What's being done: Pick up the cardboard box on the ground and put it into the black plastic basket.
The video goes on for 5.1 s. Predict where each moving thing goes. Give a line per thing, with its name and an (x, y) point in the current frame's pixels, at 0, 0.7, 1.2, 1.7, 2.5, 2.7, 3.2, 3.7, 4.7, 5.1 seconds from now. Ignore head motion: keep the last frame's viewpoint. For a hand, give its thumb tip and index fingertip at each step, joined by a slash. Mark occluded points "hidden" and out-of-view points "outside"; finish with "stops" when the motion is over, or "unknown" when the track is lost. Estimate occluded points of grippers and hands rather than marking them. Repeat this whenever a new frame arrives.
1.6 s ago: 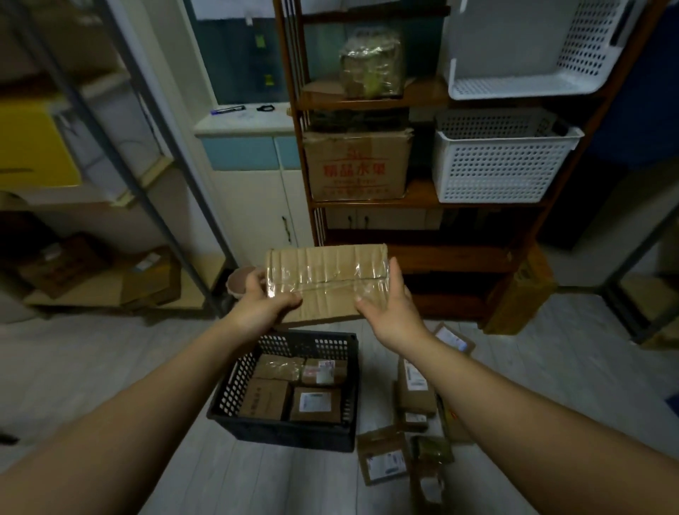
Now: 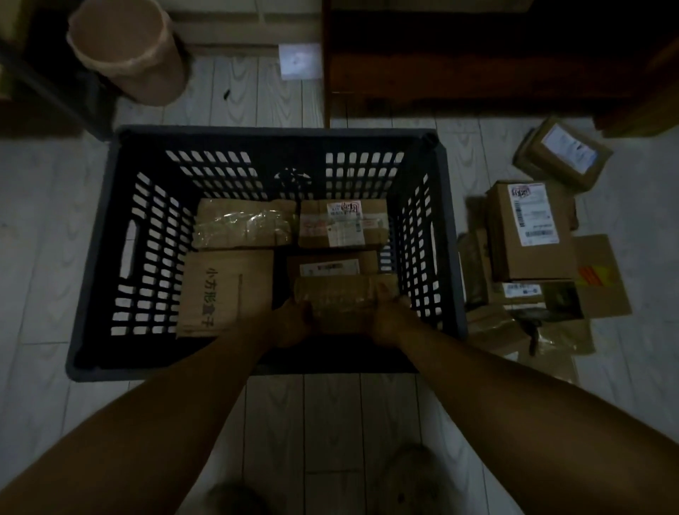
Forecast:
cardboard box wrapped in clear tape: (345, 301) (345, 313) (359, 310) stops
flat cardboard box with red-stamped label: (530, 228) (530, 228) (530, 228) (530, 228) (530, 228) (530, 228) (530, 228) (541, 230) (547, 228) (663, 174)
left hand: (321, 325)/(322, 298) (282, 325)/(275, 279) unknown
right hand: (369, 320)/(383, 286) (379, 319)/(386, 308) unknown

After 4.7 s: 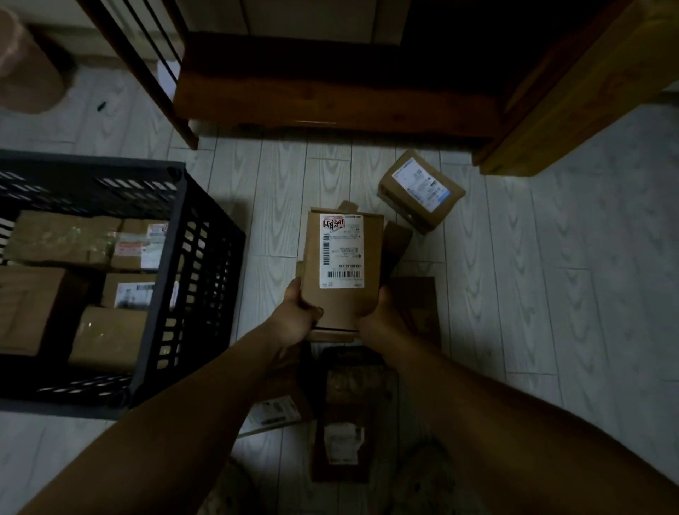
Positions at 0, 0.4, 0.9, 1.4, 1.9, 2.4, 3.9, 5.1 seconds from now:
flat cardboard box with red-stamped label: (343, 269) (335, 232) hidden hidden hidden hidden (138, 243) (147, 250)
left hand: (318, 312)/(310, 277) (278, 297)/(273, 239) unknown
right hand: (356, 312)/(381, 283) (350, 294)/(392, 245) unknown

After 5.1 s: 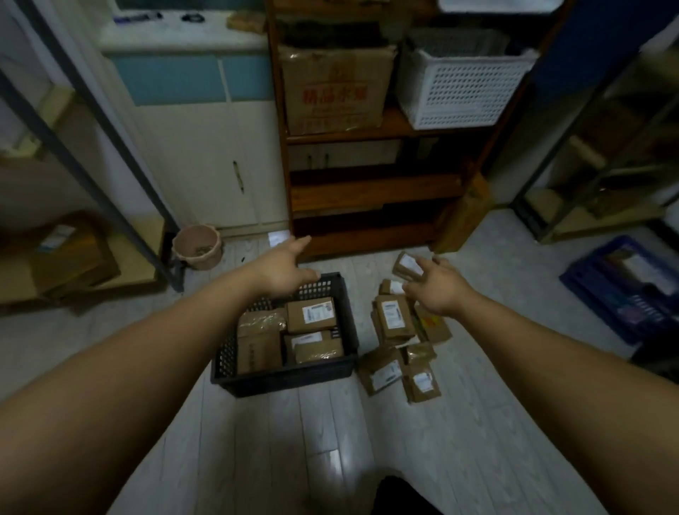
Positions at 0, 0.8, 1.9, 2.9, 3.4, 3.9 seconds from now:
taped cardboard box with side label: (380, 370) (380, 370) (385, 363) (393, 357) (395, 306) (344, 237)
left hand: (320, 271)/(309, 230) (515, 301)/(488, 261) (391, 350)/(375, 343) (392, 357)/(382, 355) (397, 322)/(392, 310) (327, 245)/(293, 221)
right hand: (401, 280)/(419, 255) (595, 294)/(601, 265) (427, 332)/(419, 321) (422, 341)/(423, 329) (446, 304)/(443, 292) (390, 247)/(408, 187)

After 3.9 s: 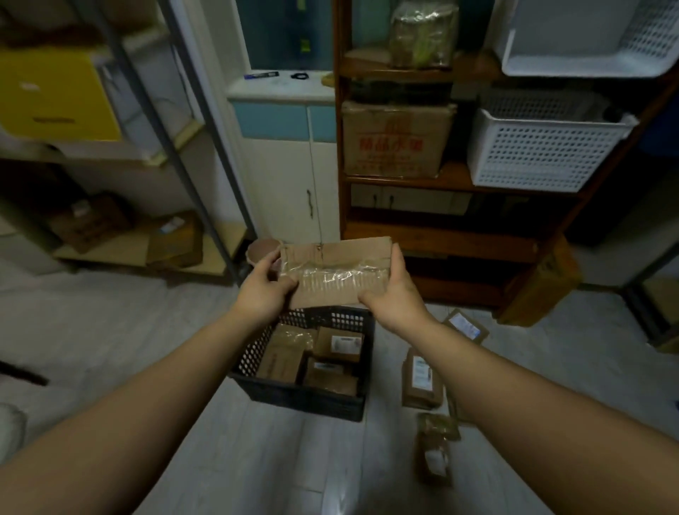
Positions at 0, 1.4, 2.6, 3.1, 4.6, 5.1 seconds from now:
taped cardboard box with side label: (336, 272) (271, 225) (291, 326) stops
left hand: (294, 273)/(276, 246) (233, 214)/(236, 198) (280, 331)/(277, 317) (264, 307)/(265, 295) (492, 364)/(485, 319) (496, 328)/(481, 302)
right hand: (358, 290)/(395, 237) (270, 231)/(295, 201) (295, 333)/(304, 318) (292, 314)/(298, 311) (621, 408)/(664, 385) (605, 376)/(629, 362)

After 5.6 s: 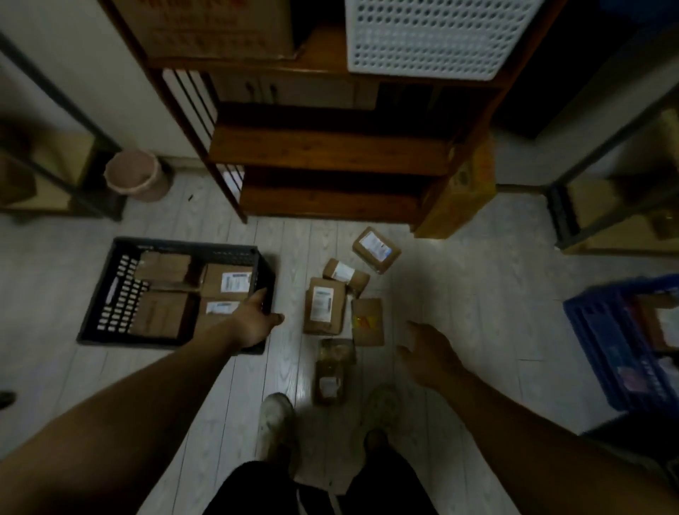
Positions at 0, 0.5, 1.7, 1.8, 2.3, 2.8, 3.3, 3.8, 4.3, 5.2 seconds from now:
labelled cardboard box with handwriting: (325, 306) (325, 306) (287, 282) (272, 276) (193, 241) outside outside (83, 206) (193, 260) (216, 278)
left hand: (282, 315)/(268, 289) (307, 308)/(292, 299) (254, 306)/(250, 283) (229, 304)/(226, 275) (79, 318)/(66, 267) outside outside outside/(0, 194) (150, 266)/(157, 259) (187, 285)/(194, 277)
right hand: (397, 343)/(405, 323) (353, 315)/(359, 305) (295, 312)/(311, 288) (282, 304)/(301, 280) (241, 258)/(302, 204) outside/(16, 215) outside (91, 231)/(116, 197) (192, 276)/(204, 262) (214, 289)/(227, 281)

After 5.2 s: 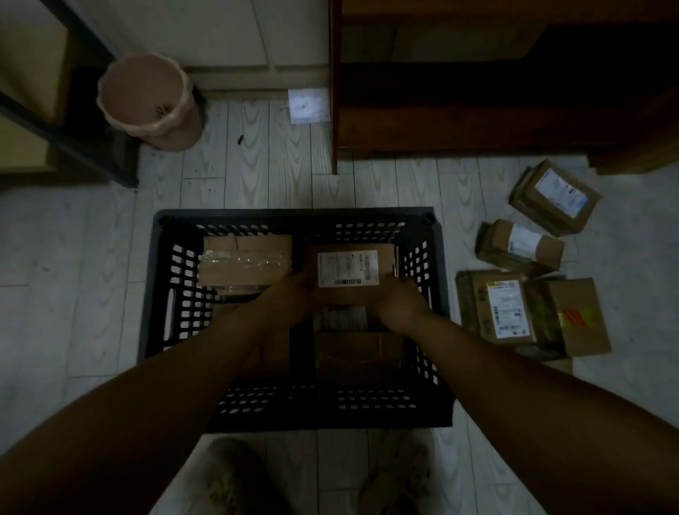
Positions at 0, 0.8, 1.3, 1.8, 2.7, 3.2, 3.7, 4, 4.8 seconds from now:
flat cardboard box with yellow-red tape: (577, 316) (577, 316) (577, 316) (577, 316) (577, 316) (575, 315) (602, 304) outside hidden

